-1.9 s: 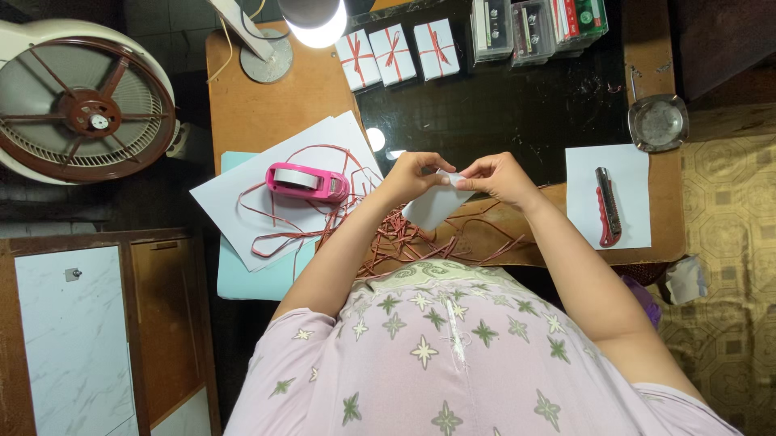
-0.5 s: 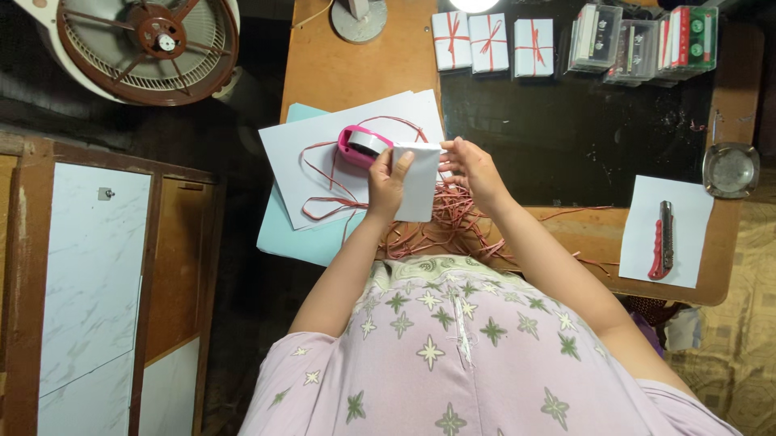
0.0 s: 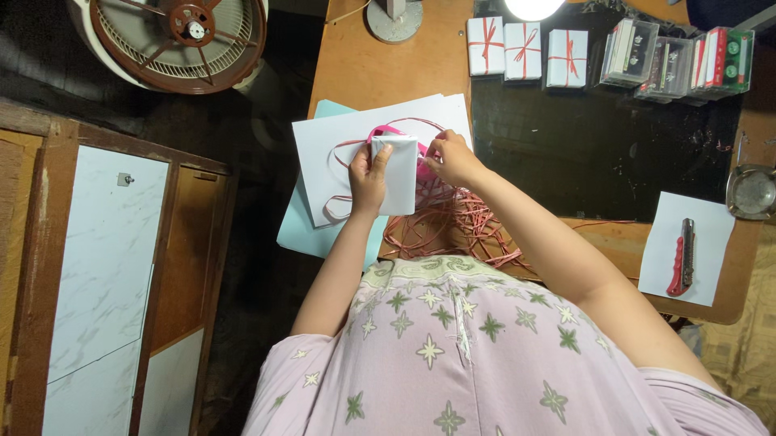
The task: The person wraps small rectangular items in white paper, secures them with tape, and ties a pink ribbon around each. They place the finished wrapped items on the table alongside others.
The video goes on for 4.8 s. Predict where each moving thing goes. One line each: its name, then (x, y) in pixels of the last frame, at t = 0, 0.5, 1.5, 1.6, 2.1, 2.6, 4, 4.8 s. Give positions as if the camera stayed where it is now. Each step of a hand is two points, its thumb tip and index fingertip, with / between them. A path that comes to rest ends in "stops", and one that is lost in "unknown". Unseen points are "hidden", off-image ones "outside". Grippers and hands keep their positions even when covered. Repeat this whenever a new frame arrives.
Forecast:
small box wrapped in white paper: (395, 176) (396, 176) (399, 181) (398, 182) (404, 182) (467, 182) (540, 135) (515, 167)
left hand: (387, 147)/(389, 150) (387, 147)/(391, 149) (390, 153)/(398, 153) (389, 153)/(397, 152) (394, 154)/(399, 152) (449, 159)/(449, 152) (503, 163)/(504, 146) (490, 180)/(494, 165)
right hand: (425, 162)/(429, 155) (432, 164)/(447, 149) (437, 169)/(437, 158) (436, 169)/(436, 158) (447, 165)/(445, 141) (470, 154)/(470, 151) (521, 160)/(547, 131) (501, 173)/(517, 151)

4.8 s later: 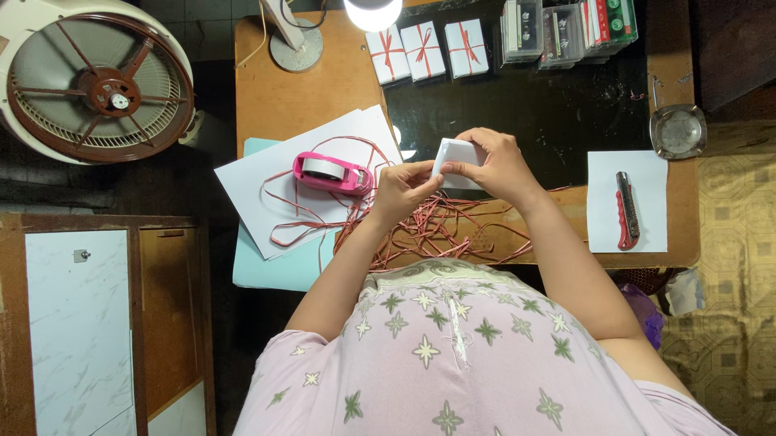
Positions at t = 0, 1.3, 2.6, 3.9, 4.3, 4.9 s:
small box wrapped in white paper: (458, 162) (465, 136) (466, 171) (459, 189) (464, 203) (458, 199)
left hand: (438, 179)/(441, 164) (423, 162)/(431, 156) (450, 162)/(453, 146) (451, 183)/(452, 169) (458, 201)/(470, 183) (450, 188)/(455, 183)
right hand: (443, 171)/(457, 147) (470, 149)/(502, 119) (481, 172)/(488, 146) (484, 173)/(484, 158) (474, 182)/(475, 180) (467, 188)/(467, 183)

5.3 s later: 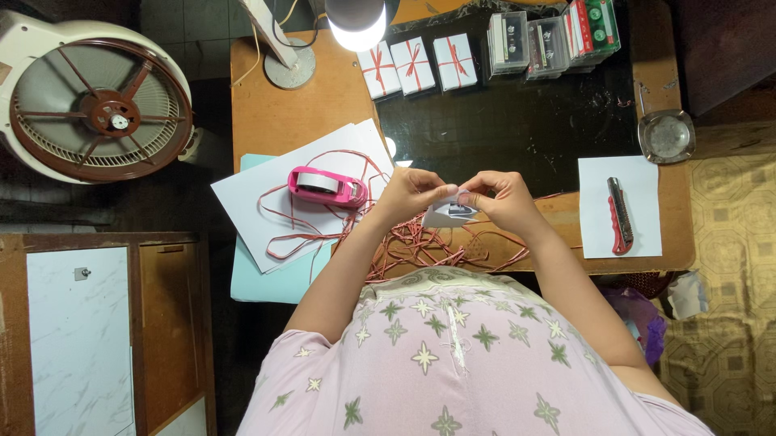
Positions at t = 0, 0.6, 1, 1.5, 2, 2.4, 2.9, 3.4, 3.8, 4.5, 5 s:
small box wrapped in white paper: (450, 211) (453, 192) (451, 191) (453, 186) (451, 193) (450, 187) (451, 179) (450, 179) (448, 180) (448, 176) (449, 172)
left hand: (452, 192)/(448, 194) (447, 178)/(447, 170) (442, 172)/(443, 168) (445, 176)/(447, 170) (448, 180)/(448, 178) (448, 186)/(443, 169) (444, 179)/(438, 174) (443, 178)/(436, 171) (439, 182)/(438, 167) (433, 174)/(439, 165) (436, 175)/(431, 169)
right hand: (460, 199)/(459, 195) (488, 158)/(491, 135) (468, 169)/(474, 157) (471, 175)/(471, 174) (465, 179)/(466, 180) (468, 179)/(467, 178) (464, 181)/(463, 177) (463, 180)/(464, 178) (456, 183)/(462, 172) (458, 174)/(457, 171) (461, 171)/(459, 167)

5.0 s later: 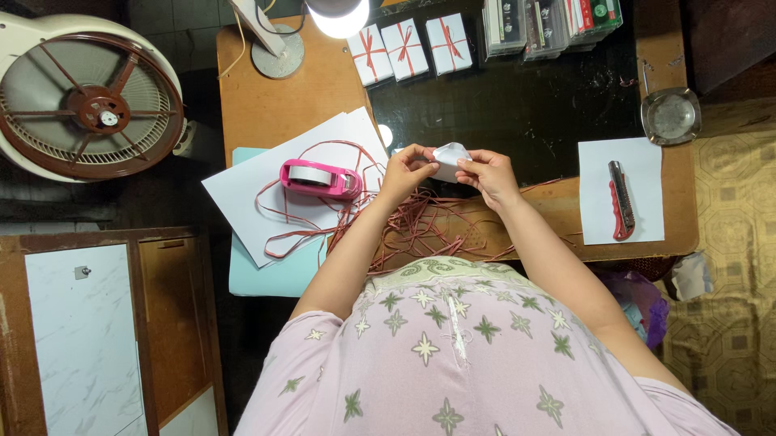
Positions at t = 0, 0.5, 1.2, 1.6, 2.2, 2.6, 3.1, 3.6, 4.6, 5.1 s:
small box wrapped in white paper: (449, 162) (444, 170) (443, 170) (446, 170) (446, 168) (444, 167) (448, 170) (444, 169) (430, 177) (365, 202)
left hand: (435, 166)/(430, 160) (435, 169)/(441, 160) (442, 154)/(443, 131) (440, 163)/(442, 156) (440, 161)/(444, 156) (439, 157)/(445, 152) (440, 161)/(444, 155) (445, 159)/(442, 156) (430, 167)/(427, 161) (354, 182)/(354, 181)
right hand: (461, 161)/(459, 157) (457, 168)/(456, 164) (457, 162)/(454, 156) (458, 163)/(456, 155) (459, 163)/(457, 157) (456, 158)/(452, 157) (457, 163)/(451, 155) (461, 171)/(450, 159) (440, 166)/(454, 137) (391, 173)/(390, 162)

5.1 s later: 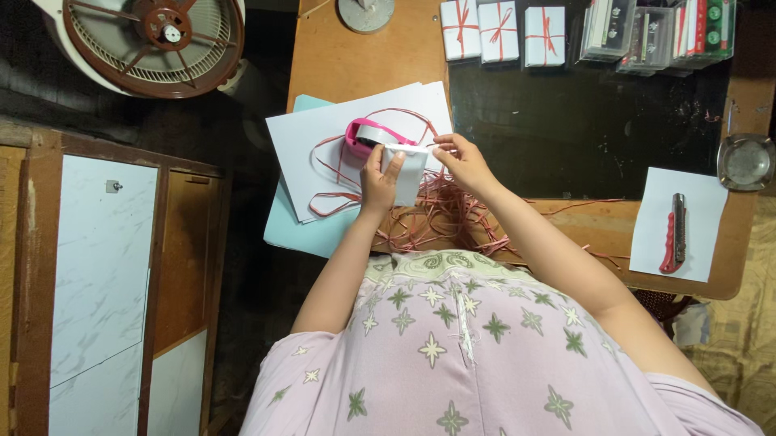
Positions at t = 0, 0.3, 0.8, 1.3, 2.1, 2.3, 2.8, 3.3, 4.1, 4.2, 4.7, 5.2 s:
small box wrapped in white paper: (404, 176) (386, 176) (385, 177) (385, 179) (380, 175) (379, 176) (379, 175) (381, 175) (453, 181) (464, 185) (507, 176) (512, 138)
pink tape dispenser: (377, 139) (377, 139) (384, 144) (388, 147) (391, 148) (392, 148) (388, 149) (381, 143) stops
small piece of clear tape: hidden hidden hidden hidden hidden hidden hidden hidden (481, 133) (491, 131) (530, 132) (503, 148)
left hand: (401, 153)/(398, 152) (380, 155)/(378, 153) (380, 154)/(379, 154) (378, 155)/(377, 153) (371, 154)/(377, 150) (370, 153)/(376, 148) (370, 154)/(375, 151) (371, 155)/(376, 149) (448, 161)/(446, 152) (456, 166)/(455, 159) (485, 173)/(484, 164) (487, 156)/(486, 142)
right hand: (435, 152)/(435, 141) (415, 156)/(418, 145) (419, 157)/(425, 152) (425, 163)/(435, 160) (425, 164)/(431, 151) (438, 158)/(443, 156) (429, 170)/(430, 174) (434, 167)/(439, 168) (462, 165)/(477, 139) (470, 169)/(486, 139) (522, 156)/(531, 138) (503, 159)/(498, 155)

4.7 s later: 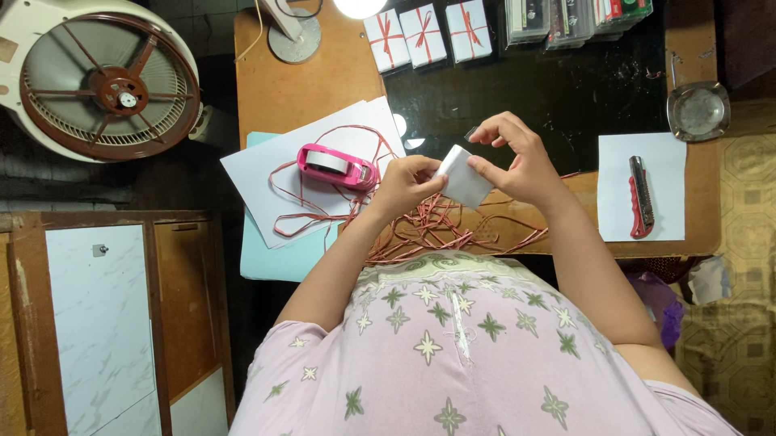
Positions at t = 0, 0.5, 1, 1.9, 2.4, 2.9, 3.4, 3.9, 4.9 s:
small box wrapped in white paper: (464, 177) (464, 139) (460, 132) (451, 139) (445, 138) (450, 131) (451, 134) (458, 162) (469, 155)
small piece of clear tape: (472, 133) (458, 150) hidden hidden hidden hidden hidden hidden hidden
left hand: (446, 177)/(446, 168) (444, 160)/(442, 147) (444, 160)/(440, 145) (438, 164)/(433, 145) (435, 157)/(430, 144) (439, 157)/(429, 142) (437, 160)/(433, 141) (438, 161)/(441, 146) (439, 165)/(437, 156)
right hand: (469, 157)/(474, 139) (460, 160)/(455, 158) (454, 158)/(451, 156) (454, 151)/(461, 145) (457, 156)/(461, 155) (453, 145)/(450, 152) (446, 151)/(453, 149) (450, 159)/(453, 136) (463, 187)/(472, 165)

